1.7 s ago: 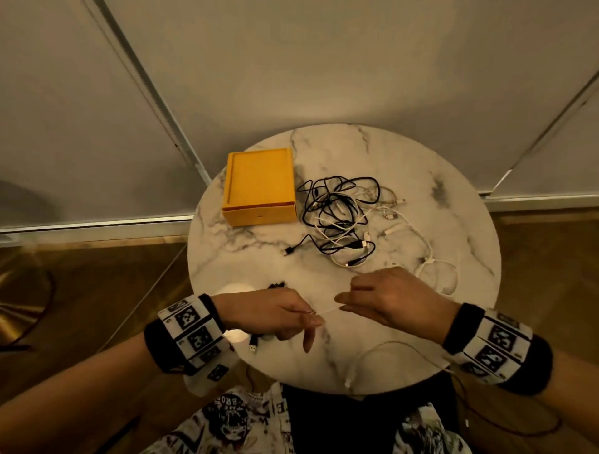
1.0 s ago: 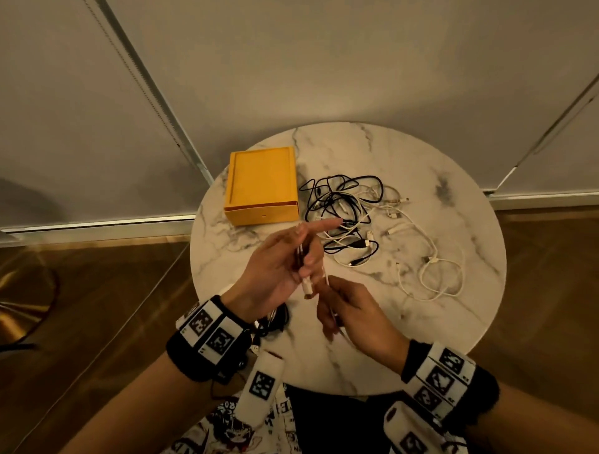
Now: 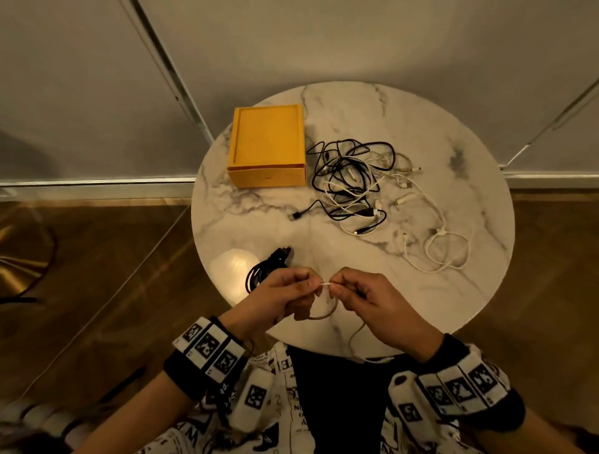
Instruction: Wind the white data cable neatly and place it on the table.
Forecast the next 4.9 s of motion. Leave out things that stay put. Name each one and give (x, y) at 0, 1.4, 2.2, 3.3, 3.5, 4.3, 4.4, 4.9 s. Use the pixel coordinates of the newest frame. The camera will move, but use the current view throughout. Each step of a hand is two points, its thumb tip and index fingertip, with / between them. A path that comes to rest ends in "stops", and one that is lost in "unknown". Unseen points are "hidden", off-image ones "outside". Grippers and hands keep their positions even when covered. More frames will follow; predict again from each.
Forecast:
white data cable: (326, 298) (316, 277) (306, 244) (329, 243) (310, 227) (312, 223) (309, 219) (321, 233)
left hand: (317, 277)/(317, 294) (311, 260)/(314, 299) (282, 224)/(285, 245) (310, 221)/(317, 251) (288, 205)/(302, 228) (289, 203)/(304, 221) (286, 201)/(301, 219) (300, 214)/(322, 223)
right hand: (332, 285)/(332, 297) (323, 273)/(323, 273) (331, 263)/(328, 269) (313, 271)/(314, 269) (316, 264)/(316, 238) (313, 247)/(320, 266) (317, 245)/(318, 259) (338, 246)/(324, 244)

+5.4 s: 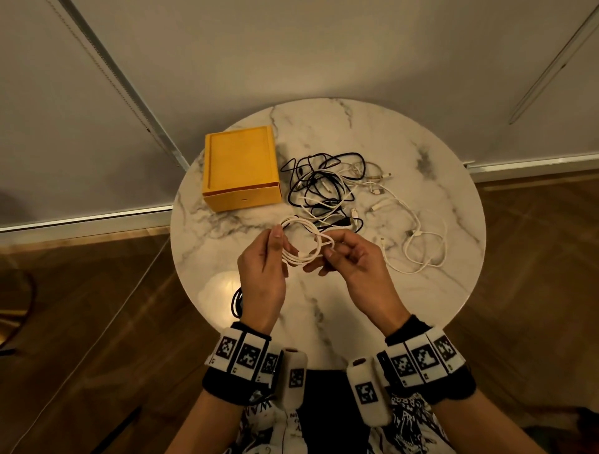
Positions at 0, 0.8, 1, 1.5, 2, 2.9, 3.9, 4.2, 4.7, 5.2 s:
white data cable: (301, 242) (311, 234) (316, 224) (314, 210) (319, 196) (328, 228) (342, 257) (362, 293) (376, 307) (373, 303)
left hand: (274, 226)/(289, 251) (289, 217)/(297, 243) (292, 211)/(300, 235) (300, 199)/(309, 218) (301, 181)/(302, 180) (316, 230)/(319, 230) (319, 253)/(328, 252) (352, 293)/(351, 289) (360, 310)/(363, 302) (369, 265)/(380, 256)
right hand: (327, 248)/(317, 239) (332, 226)/(311, 229) (322, 227)/(313, 216) (338, 222)/(329, 225) (325, 197)/(321, 212) (336, 233)/(327, 240) (347, 260)/(346, 272) (371, 296)/(372, 307) (391, 303)/(395, 318) (402, 301)/(399, 305)

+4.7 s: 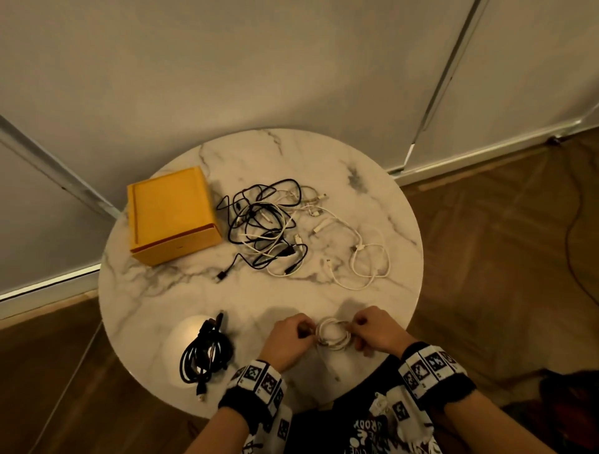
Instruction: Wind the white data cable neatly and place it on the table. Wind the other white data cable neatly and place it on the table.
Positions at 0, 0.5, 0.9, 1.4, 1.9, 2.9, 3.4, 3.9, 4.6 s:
white data cable: (359, 288) (359, 288) (351, 296) (307, 160) (258, 88) (172, 263) (181, 280) (184, 271) (182, 245)
left hand: (318, 341)/(319, 332) (318, 291)/(327, 279) (339, 289)/(333, 290) (245, 175)/(226, 203) (225, 221)/(227, 237) (172, 199)/(187, 189) (191, 267)/(237, 273) (193, 260)/(221, 240) (204, 235)/(215, 229)
right hand: (347, 325)/(354, 340) (358, 320)/(355, 324) (362, 304)/(358, 284) (331, 157)/(340, 157) (282, 84)/(296, 109) (196, 270)/(210, 287) (217, 247)/(206, 252) (195, 239)/(197, 258) (204, 280)/(211, 284)

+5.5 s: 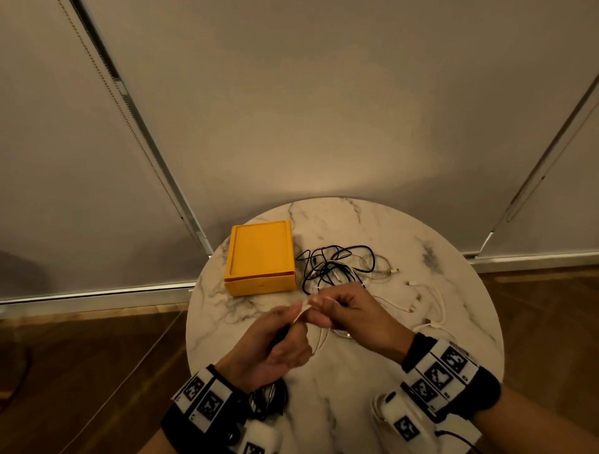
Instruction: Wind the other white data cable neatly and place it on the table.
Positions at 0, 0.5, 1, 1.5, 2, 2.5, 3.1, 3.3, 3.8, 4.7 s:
white data cable: (312, 316) (302, 302) (290, 298) (323, 339) (305, 337) (296, 347) (305, 330) (305, 338) (312, 366) (349, 364)
left hand: (307, 302)/(333, 322) (289, 282)/(314, 267) (300, 291)/(294, 260) (330, 334)/(335, 355) (293, 312)/(298, 336) (281, 309)/(305, 299) (321, 334)/(322, 328) (320, 344)/(311, 349) (313, 337)/(315, 368) (354, 345)/(349, 389)
right hand: (311, 293)/(318, 324) (315, 296)/(300, 308) (308, 355)/(301, 356) (324, 341)/(315, 320) (319, 321)/(317, 347) (305, 356)/(303, 377) (308, 388)/(304, 406) (319, 367)/(322, 383) (314, 375)/(318, 375) (353, 365)/(352, 364)

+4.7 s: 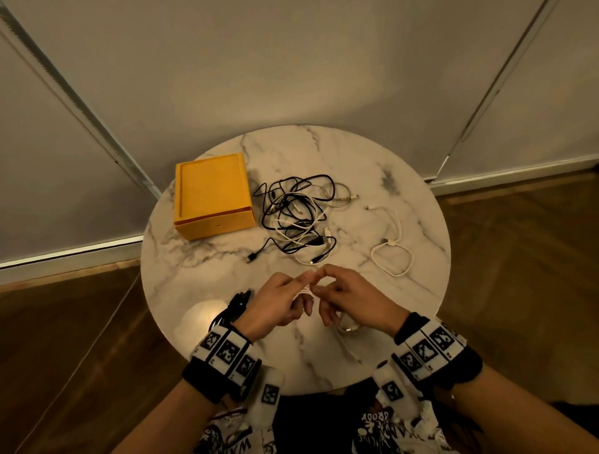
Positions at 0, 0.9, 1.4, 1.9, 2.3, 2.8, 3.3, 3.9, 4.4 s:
white data cable: (308, 286) (357, 310) (351, 312) (351, 313) (339, 305) (348, 307) stops
short white data cable: (391, 242) (391, 242) (391, 242) (391, 242) (391, 242) (391, 242) (391, 242) (393, 243) (400, 255)
left hand: (312, 267)/(310, 308) (356, 292)/(358, 296) (349, 309)/(345, 295) (333, 308)/(331, 306) (321, 294)/(321, 292) (335, 308)/(335, 307) (338, 306)/(337, 303) (346, 288)/(344, 284) (373, 245)/(374, 231)
right hand: (312, 286)/(312, 286) (365, 304)/(371, 322) (362, 301)/(367, 315) (364, 305)/(370, 318) (365, 305)/(367, 318) (357, 316)/(365, 311) (370, 308)/(370, 309) (389, 275)/(389, 271) (391, 230)/(392, 232)

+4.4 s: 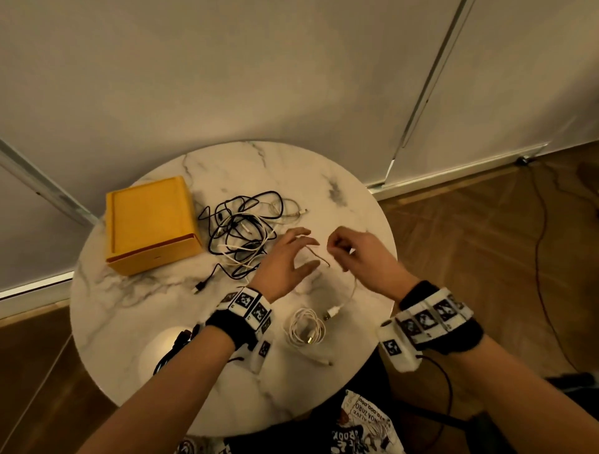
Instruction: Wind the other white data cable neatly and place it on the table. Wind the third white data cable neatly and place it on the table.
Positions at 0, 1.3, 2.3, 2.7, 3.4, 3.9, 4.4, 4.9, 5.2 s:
short white data cable: (343, 271) (306, 232) (233, 336) (205, 319) (218, 278) (216, 268) (203, 241) (199, 327) (201, 331)
left hand: (317, 263)/(318, 248) (250, 306)/(261, 334) (221, 324)/(247, 373) (184, 303)/(201, 331) (190, 272)/(206, 287) (195, 285)/(222, 302) (196, 247)/(212, 210) (198, 320)/(216, 326) (196, 315)/(218, 327)
right hand: (330, 248)/(331, 250) (334, 201)/(333, 206) (250, 322)/(239, 317) (208, 328)/(203, 339) (217, 269)/(227, 281) (216, 234)/(229, 238) (184, 302)/(188, 321) (192, 322)/(205, 317) (189, 311)/(195, 317)

